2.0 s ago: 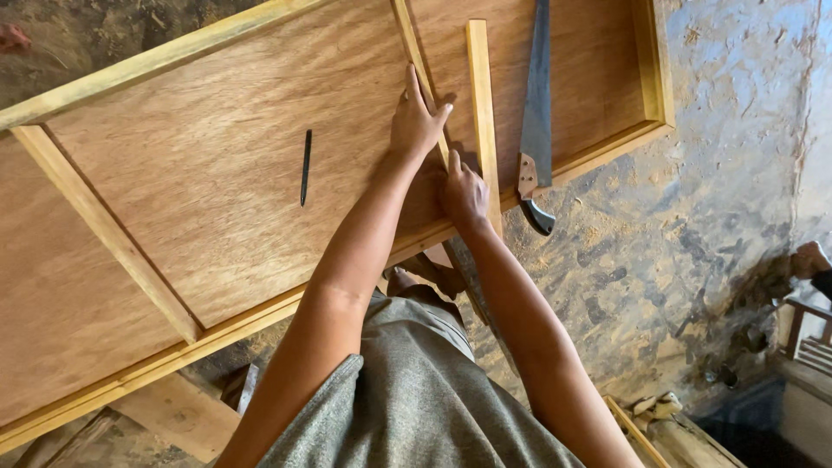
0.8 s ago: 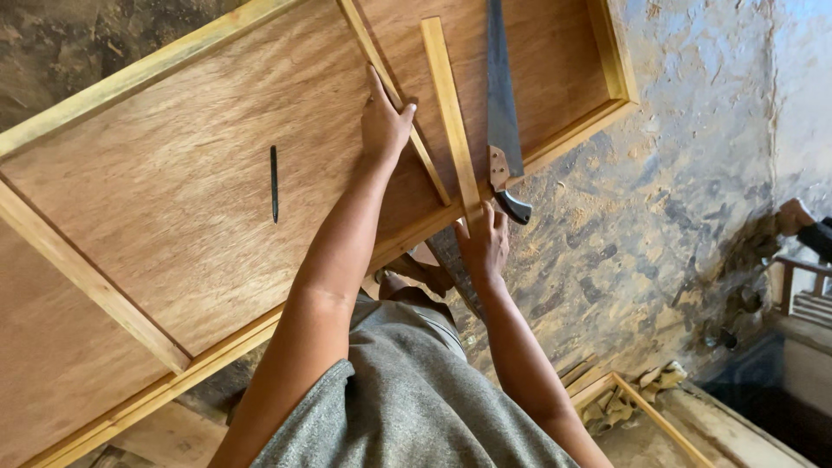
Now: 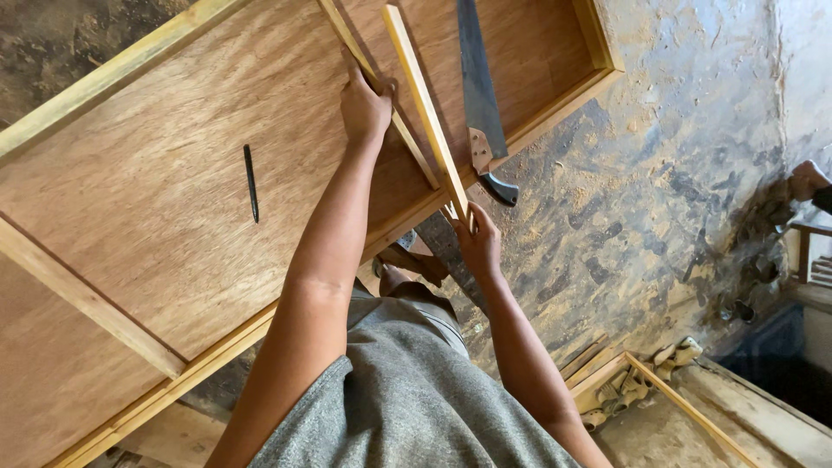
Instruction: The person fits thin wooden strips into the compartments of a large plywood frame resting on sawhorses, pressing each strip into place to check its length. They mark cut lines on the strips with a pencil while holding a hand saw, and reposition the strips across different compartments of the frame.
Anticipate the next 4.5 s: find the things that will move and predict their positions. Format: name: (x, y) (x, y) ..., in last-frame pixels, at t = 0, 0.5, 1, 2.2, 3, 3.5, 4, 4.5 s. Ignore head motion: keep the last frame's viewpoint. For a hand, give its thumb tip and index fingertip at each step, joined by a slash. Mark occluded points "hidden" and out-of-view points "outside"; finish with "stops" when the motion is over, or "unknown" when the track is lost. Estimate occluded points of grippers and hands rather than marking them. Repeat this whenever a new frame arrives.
black pencil: (251, 183) (251, 183) (251, 183) (251, 183) (310, 188) (354, 205) (390, 201) (382, 207)
longer wooden strip: (428, 113) (288, 119) (304, 165) outside stops
thin wooden divider strip: (81, 294) (81, 294) (81, 294) (87, 277) (43, 324) (200, 180) (199, 187) (205, 187)
left hand: (395, 72)/(338, 34) (295, 131)/(269, 111) (309, 140)/(278, 119) (136, 314)/(131, 324) (97, 337)/(93, 323) (249, 237)/(243, 243) (247, 235)/(240, 242) (251, 231)/(244, 236)
right hand: (458, 222)/(468, 203) (369, 216)/(370, 197) (364, 207)/(367, 205) (296, 177)/(297, 169) (314, 190)/(324, 200) (357, 206)/(366, 215) (390, 203)/(391, 206) (383, 207)/(384, 210)

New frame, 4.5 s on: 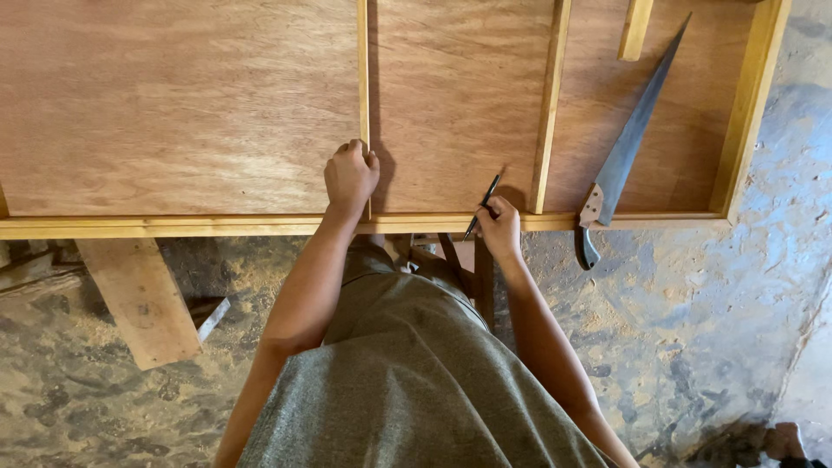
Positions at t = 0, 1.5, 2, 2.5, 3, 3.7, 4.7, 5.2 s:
black pencil: (482, 204) (379, 231) (396, 228) (424, 230) (425, 227) (424, 226) (529, 161) (512, 165)
thin wooden divider strip: (551, 99) (551, 99) (551, 99) (551, 99) (551, 99) (551, 99) (534, 106) (518, 123)
thin wooden divider strip: (364, 97) (368, 125) (368, 113) (348, 105) (296, 101) (288, 117) (284, 84) (282, 102)
left hand: (372, 153)/(363, 153) (378, 143)/(368, 148) (373, 129)/(371, 125) (358, 134)/(344, 137) (311, 135)/(306, 146) (303, 138)/(290, 144) (301, 145)/(282, 137) (297, 147)/(279, 135)
right hand: (477, 206)/(477, 210) (388, 237)/(382, 213) (392, 233)/(395, 210) (418, 236)/(422, 217) (418, 232)/(425, 213) (418, 231)/(424, 212) (529, 164)/(540, 150) (512, 168)/(520, 159)

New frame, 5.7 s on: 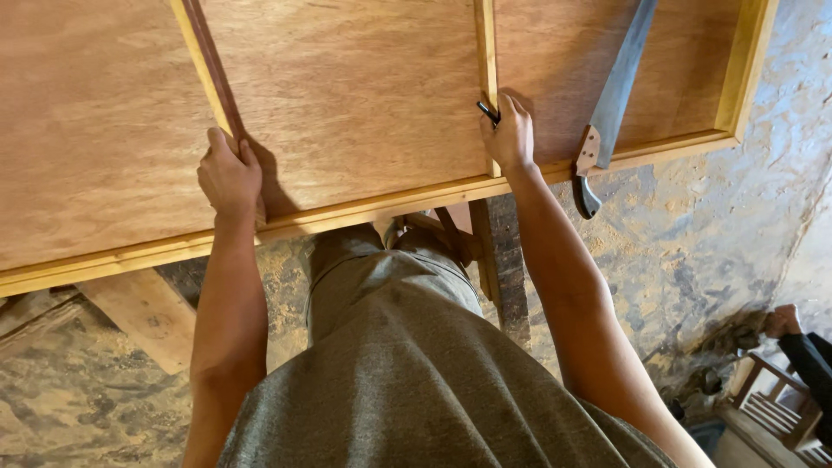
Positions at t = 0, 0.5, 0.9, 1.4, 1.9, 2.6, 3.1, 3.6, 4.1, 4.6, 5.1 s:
black pencil: (487, 112) (518, 109) (525, 106) (524, 103) (522, 96) (531, 132) (405, 229) (316, 271) (287, 263) (284, 271) (284, 264)
thin wooden divider strip: (487, 68) (521, 59) (527, 57) (526, 57) (519, 14) (509, 54) (475, 86) stops
thin wooden divider strip: (212, 94) (213, 88) (209, 87) (213, 91) (207, 70) (204, 90) stops
left hand: (246, 136)/(222, 129) (246, 137)/(225, 130) (246, 137)/(222, 129) (245, 131)/(223, 126) (242, 124)/(223, 118) (201, 248)/(169, 250) outside outside outside outside outside
right hand: (487, 113)/(495, 103) (516, 105)/(521, 100) (523, 106)/(532, 99) (521, 102)/(533, 80) (513, 100)/(531, 84) (514, 138)/(538, 130) (396, 230)/(406, 221) (299, 270)/(317, 262) (267, 261)/(289, 256) (265, 269)/(287, 266) (267, 262)/(287, 268)

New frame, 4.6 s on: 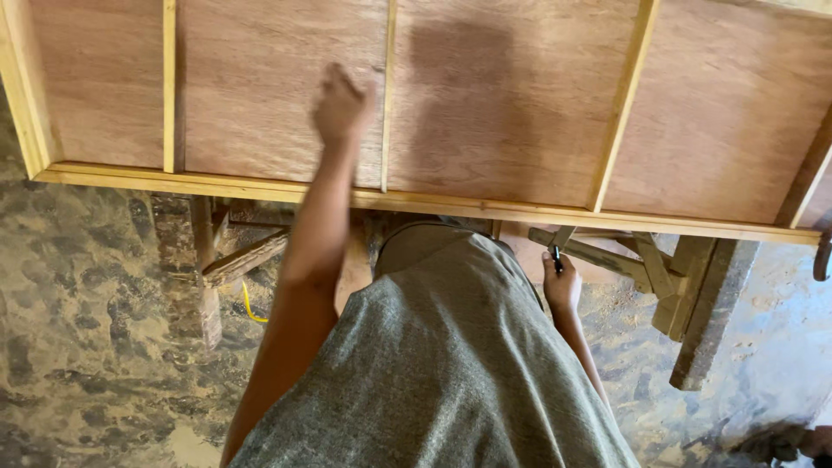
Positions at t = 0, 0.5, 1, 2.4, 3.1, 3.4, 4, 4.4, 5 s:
black pencil: (556, 259) (561, 253) (553, 250) (533, 261) (556, 284) (594, 290) (581, 291) (591, 274) (573, 273)
thin wooden divider strip: (387, 88) (387, 88) (387, 88) (387, 88) (387, 88) (387, 88) (387, 88) (392, 82) (381, 52)
thin wooden divider strip: (170, 75) (182, 75) (193, 81) hidden (181, 52) stops
left hand: (370, 68)/(330, 58) (200, 84)/(178, 82) (212, 84)/(190, 84) (335, 53)/(301, 29) (508, 170)/(514, 136) (502, 240)/(507, 215) (446, 281)/(430, 269) (419, 178)/(401, 166) (395, 80)/(379, 70)
right hand: (545, 252)/(551, 255) (549, 247)/(554, 257) (540, 246)/(546, 259) (525, 257)/(526, 263) (552, 276)/(549, 280) (584, 282)/(578, 295) (568, 289)/(565, 298) (577, 271)/(576, 275) (558, 263)/(561, 280)

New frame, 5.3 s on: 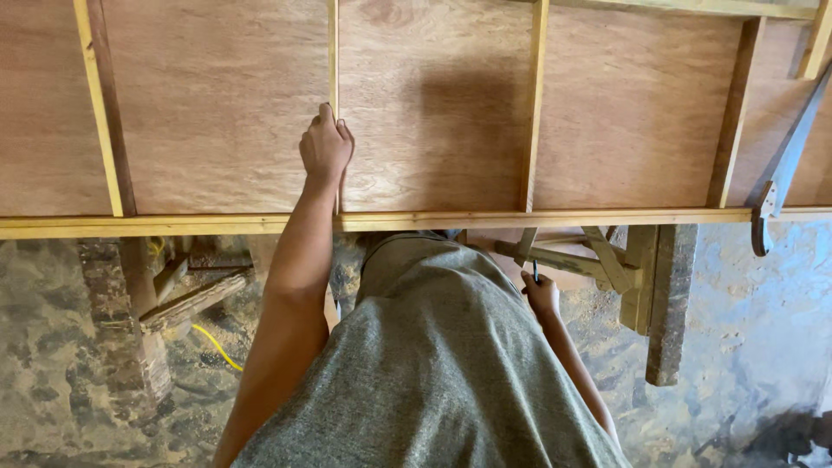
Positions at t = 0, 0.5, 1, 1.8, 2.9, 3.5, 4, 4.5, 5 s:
black pencil: (536, 272) (530, 259) (531, 260) (531, 270) (534, 288) (538, 276) (559, 260) (538, 200) (525, 196)
thin wooden divider strip: (333, 97) (339, 109) (342, 103) (345, 99) (347, 77) (364, 91) (382, 105) (482, 138) (482, 138)
left hand: (342, 116)/(328, 105) (347, 118)/(335, 107) (349, 121)/(336, 111) (346, 122)/(336, 120) (340, 20)/outside unknown
right hand: (520, 265)/(522, 280) (514, 256)/(516, 265) (516, 255)/(518, 268) (516, 265)/(517, 277) (521, 283)/(520, 301) (524, 271)/(525, 284) (547, 252)/(545, 260) (531, 209)/(536, 206) (513, 214)/(524, 207)

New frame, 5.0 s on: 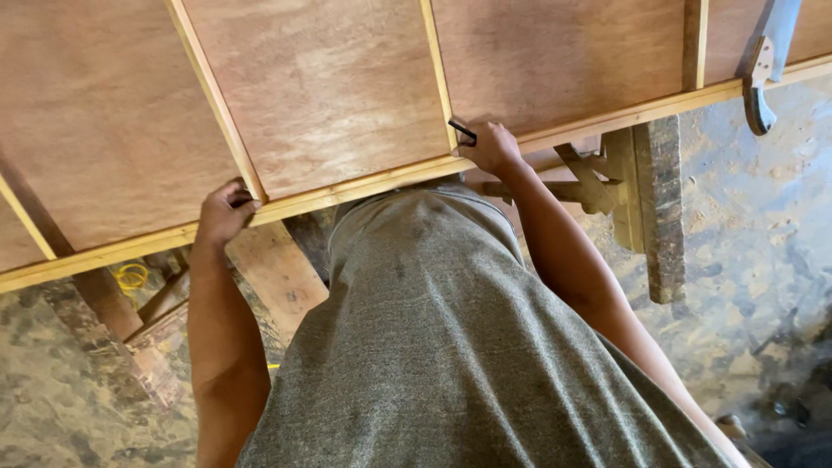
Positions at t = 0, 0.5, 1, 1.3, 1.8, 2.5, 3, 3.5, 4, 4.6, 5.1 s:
black pencil: (463, 130) (463, 125) (530, 145) (535, 130) (537, 119) (506, 119) (452, 169) (452, 191) (445, 194) (431, 189) (429, 186)
thin wooden divider strip: (214, 94) (214, 94) (214, 94) (214, 94) (214, 94) (63, 100) (54, 71) (77, 68) stops
left hand: (263, 200)/(255, 181) (260, 193)/(257, 184) (303, 203)/(271, 184) (363, 222)/(350, 203) (370, 206)/(360, 190) (244, 147)/(224, 139) (258, 130)/(238, 127) (257, 126)/(249, 127) stops
right hand: (453, 154)/(467, 142) (453, 147)/(464, 131) (513, 146)/(518, 142) (518, 133)/(524, 133) (519, 123)/(526, 125) (485, 119)/(490, 120) (436, 166)/(444, 169) (438, 188)/(447, 190) (431, 190)/(440, 194) (416, 184)/(425, 189) (414, 181)/(423, 187)

